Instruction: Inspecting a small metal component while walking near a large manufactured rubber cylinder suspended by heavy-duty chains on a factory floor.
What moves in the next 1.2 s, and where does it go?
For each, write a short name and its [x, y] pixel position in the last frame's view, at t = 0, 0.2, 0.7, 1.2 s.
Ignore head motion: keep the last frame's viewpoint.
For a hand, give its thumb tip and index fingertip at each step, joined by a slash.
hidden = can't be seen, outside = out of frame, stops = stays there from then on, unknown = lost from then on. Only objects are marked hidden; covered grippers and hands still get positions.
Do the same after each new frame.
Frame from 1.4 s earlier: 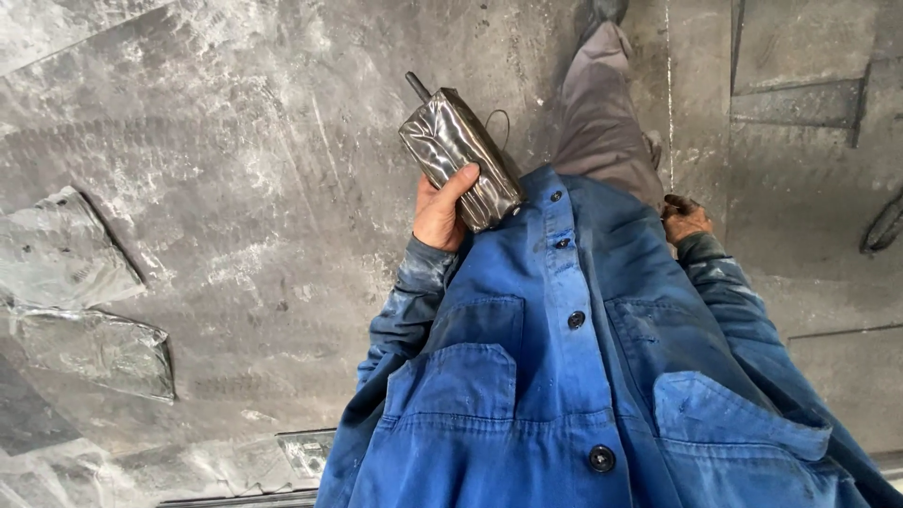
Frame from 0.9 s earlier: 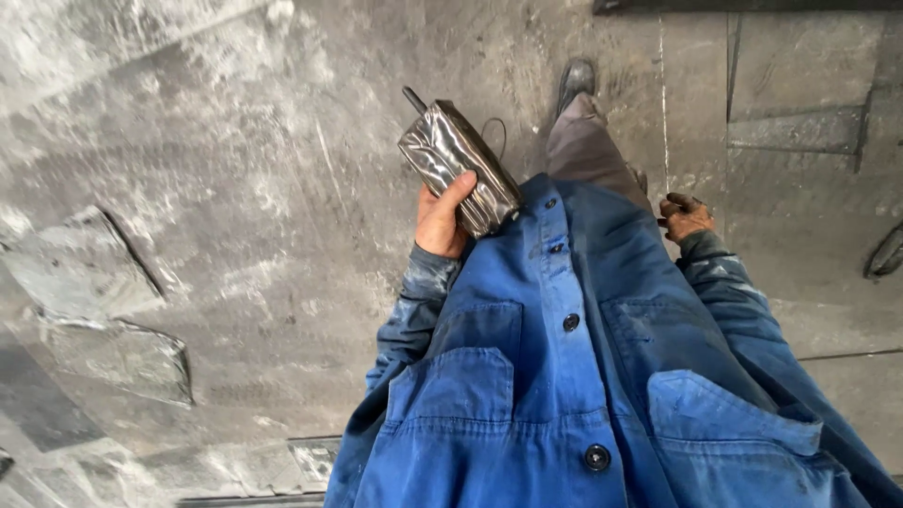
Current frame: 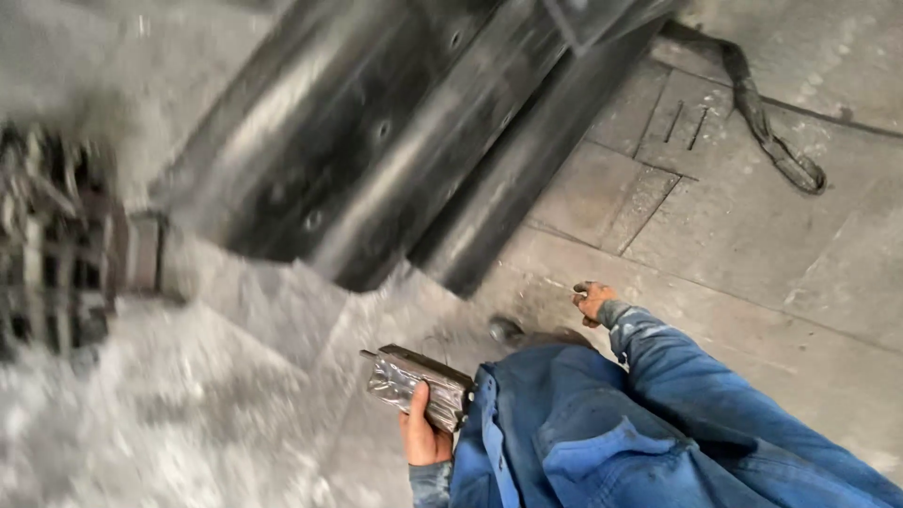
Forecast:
plastic-wrapped remote control with antenna: [419, 387] [409, 358] [396, 336] [407, 317]
large hollow black rubber fender: [604, 17] [604, 17] [604, 17] outside
left hand: [421, 390]/[420, 374] [411, 360]/[410, 346] [392, 333]/[400, 320] [386, 310]/[404, 300]
right hand: [572, 297]/[573, 292] [564, 293]/[570, 287] [566, 309]/[580, 300] [679, 19]/[678, 23]

